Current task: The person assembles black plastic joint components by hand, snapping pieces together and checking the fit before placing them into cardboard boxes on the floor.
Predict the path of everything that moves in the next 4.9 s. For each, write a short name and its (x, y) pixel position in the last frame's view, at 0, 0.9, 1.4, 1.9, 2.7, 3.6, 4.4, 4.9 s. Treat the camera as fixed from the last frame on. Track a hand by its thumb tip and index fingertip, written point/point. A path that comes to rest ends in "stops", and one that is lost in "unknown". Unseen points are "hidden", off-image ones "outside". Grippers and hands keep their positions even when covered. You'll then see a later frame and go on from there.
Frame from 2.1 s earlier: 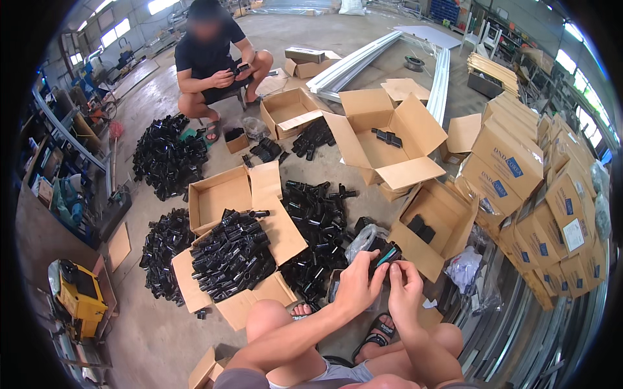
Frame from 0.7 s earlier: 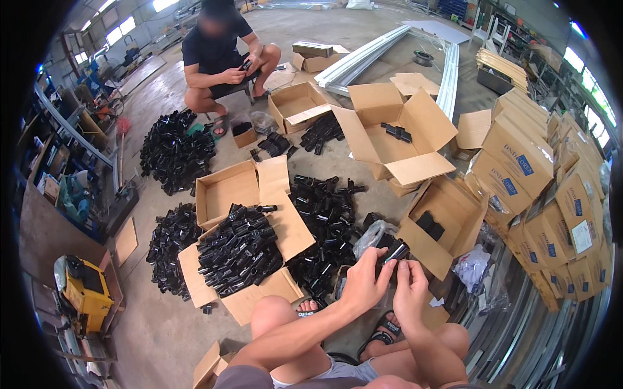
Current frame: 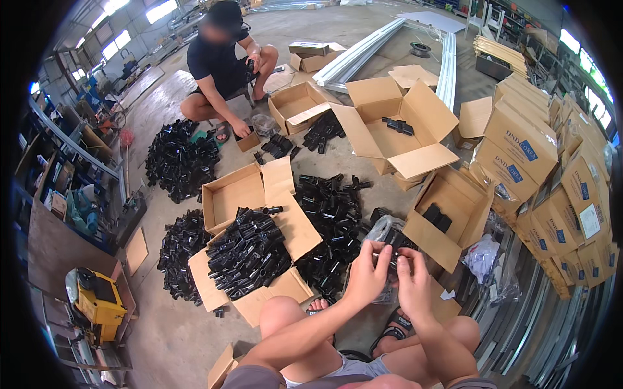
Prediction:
black corner pipe joint: (393, 253) (409, 262) (413, 259) (412, 260) (403, 253) (333, 204) (344, 214) (357, 215)
left hand: (388, 250)/(383, 249) (408, 289)/(412, 275) (410, 285)/(418, 271) (410, 287)/(416, 271) (405, 279)/(409, 272) (343, 224)/(344, 220) (340, 239)/(331, 223) (347, 240)/(339, 222)
right hand: (402, 258)/(401, 254) (436, 249)/(428, 252) (441, 251)/(430, 256) (441, 251)/(430, 256) (435, 248)/(429, 242) (388, 271)/(391, 272) (406, 251)/(409, 244) (394, 242)/(398, 239)

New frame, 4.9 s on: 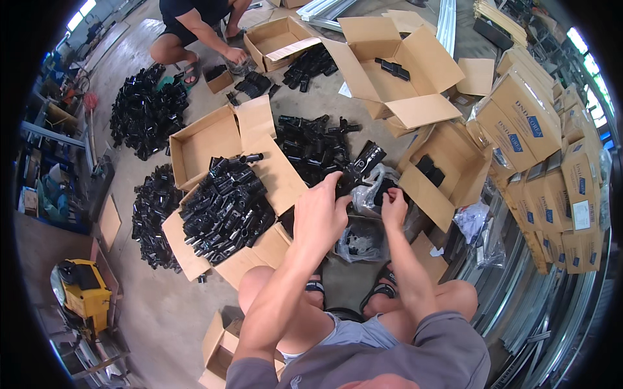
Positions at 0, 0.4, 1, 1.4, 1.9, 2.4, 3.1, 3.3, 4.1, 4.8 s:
black corner pipe joint: (358, 169) (364, 184) (358, 202) (356, 204) (392, 203) (381, 178) (348, 178) (362, 177) (380, 185) (407, 185)
left hand: (347, 199)/(336, 176) (350, 206)/(345, 182) (353, 219)/(347, 195) (356, 220)/(346, 197) (381, 220)/(372, 209) (368, 197)/(373, 196) (343, 199)/(348, 198) (355, 197)/(360, 196) (374, 209)/(370, 203) (400, 212)/(388, 201)
right hand: (385, 194)/(389, 190) (374, 192)/(374, 187) (364, 213)/(362, 209) (368, 209)/(366, 201) (411, 202)/(404, 198) (388, 226)/(389, 227) (346, 245)/(347, 240) (354, 239)/(355, 235) (413, 214)/(421, 189) (413, 209)/(419, 200)

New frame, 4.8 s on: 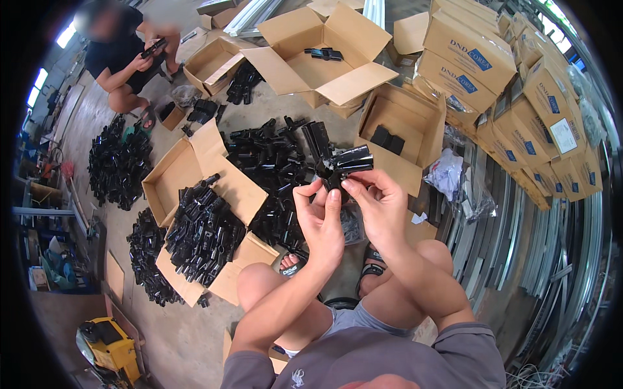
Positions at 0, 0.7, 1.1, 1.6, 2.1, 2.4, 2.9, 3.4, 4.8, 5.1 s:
black corner pipe joint: (332, 162) (346, 163) (346, 164) (344, 164) (343, 164) (350, 164) (356, 167) (354, 166) hidden hidden
left hand: (333, 191)/(320, 183) (351, 190)/(337, 183) (351, 191)/(337, 184) (349, 192)/(334, 186) (348, 192)/(333, 184) (353, 192)/(338, 184) (356, 194)/(342, 185) (352, 196)/(340, 188) (299, 191)/(320, 206) (330, 197)/(342, 203)
right hand: (345, 184)/(350, 173) (361, 182)/(364, 175) (361, 186)/(364, 179) (357, 185)/(360, 177) (357, 187)/(360, 177) (362, 187)/(366, 179) (367, 185)/(368, 176) (365, 186)/(364, 178) (379, 161)/(379, 162) (394, 139)/(398, 143)

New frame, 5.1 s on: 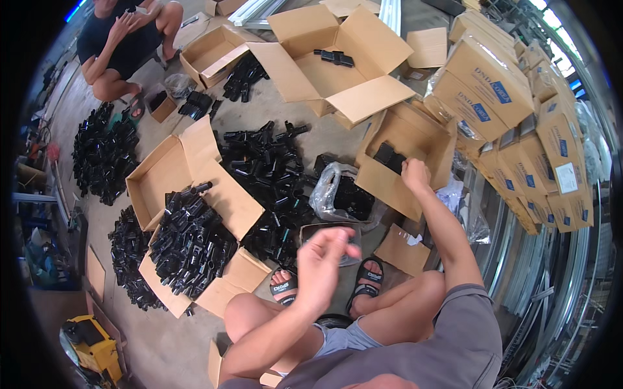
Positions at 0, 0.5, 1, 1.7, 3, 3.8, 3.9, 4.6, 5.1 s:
black T-shaped pipe joint: (326, 162) (323, 164) (322, 167) (324, 169) (369, 222) (353, 231) (339, 220) (287, 197) (291, 213)
left hand: (344, 233)/(355, 239) (372, 249)/(373, 241) (363, 247)/(362, 239) (335, 217)/(313, 192) (369, 244)/(370, 225) (359, 253)/(360, 234) (348, 242)/(349, 225) (304, 212)/(299, 197) (295, 228)/(285, 212)
right hand: (401, 160)/(404, 164) (321, 154)/(320, 152) (327, 158)/(322, 157) (338, 168)/(338, 156) (397, 227)/(398, 222) (390, 228)/(390, 215) (389, 216)/(384, 200) (355, 205)/(355, 198) (358, 200)/(357, 196)

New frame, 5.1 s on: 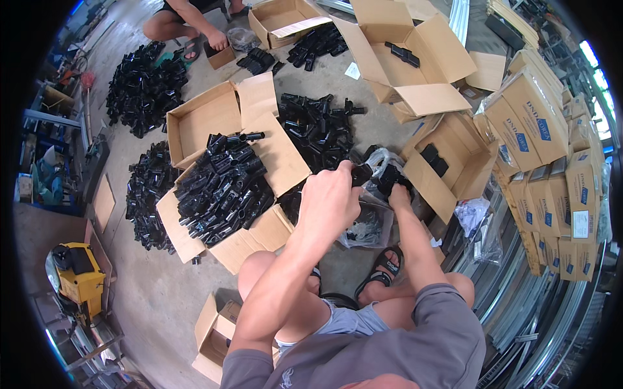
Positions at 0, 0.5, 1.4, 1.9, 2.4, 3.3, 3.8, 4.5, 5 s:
black T-shaped pipe joint: (356, 175) (381, 187) (391, 205) (389, 196) (398, 204) (382, 157) (394, 162) (382, 163) (390, 169)
left hand: (356, 190)/(349, 174) (368, 200)/(362, 183) (379, 221)/(374, 209) (384, 215)/(378, 194) (396, 220)/(396, 207) (376, 172)/(389, 169) (390, 173)/(403, 168) (384, 179)/(390, 165) (393, 190)/(394, 175)
right hand: (393, 191)/(393, 188) (410, 199)/(406, 191) (397, 220)/(391, 214) (411, 205)/(404, 190) (419, 202)/(407, 202) (355, 222)/(355, 218) (347, 218)/(352, 216) (424, 168)/(420, 156) (405, 179)/(404, 170)

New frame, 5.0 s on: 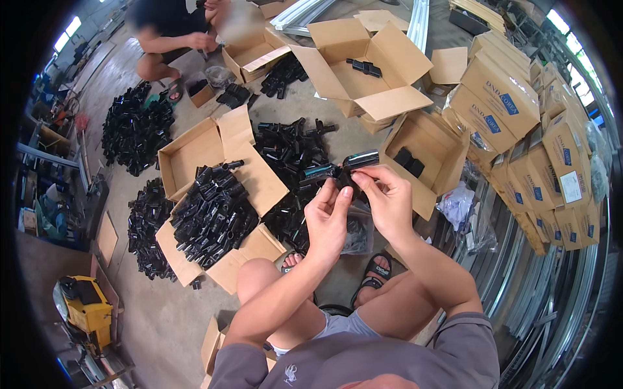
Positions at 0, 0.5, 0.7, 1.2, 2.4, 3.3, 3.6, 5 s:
black T-shaped pipe joint: (342, 171) (345, 174) (340, 176) (345, 176) (348, 179) (349, 180) (348, 178) (355, 183)
left hand: (347, 189)/(348, 176) (353, 193)/(348, 175) (350, 195)/(344, 175) (351, 196)/(352, 182) (355, 198)/(353, 185) (355, 199)/(352, 184) (354, 198)/(353, 189) (360, 204)/(360, 193)
right hand: (356, 177)/(355, 170) (361, 183)/(363, 176) (361, 185)/(362, 178) (364, 187)/(364, 180) (364, 186)/(367, 182) (362, 188)/(362, 180) (361, 191)/(362, 183) (367, 191)/(367, 184)

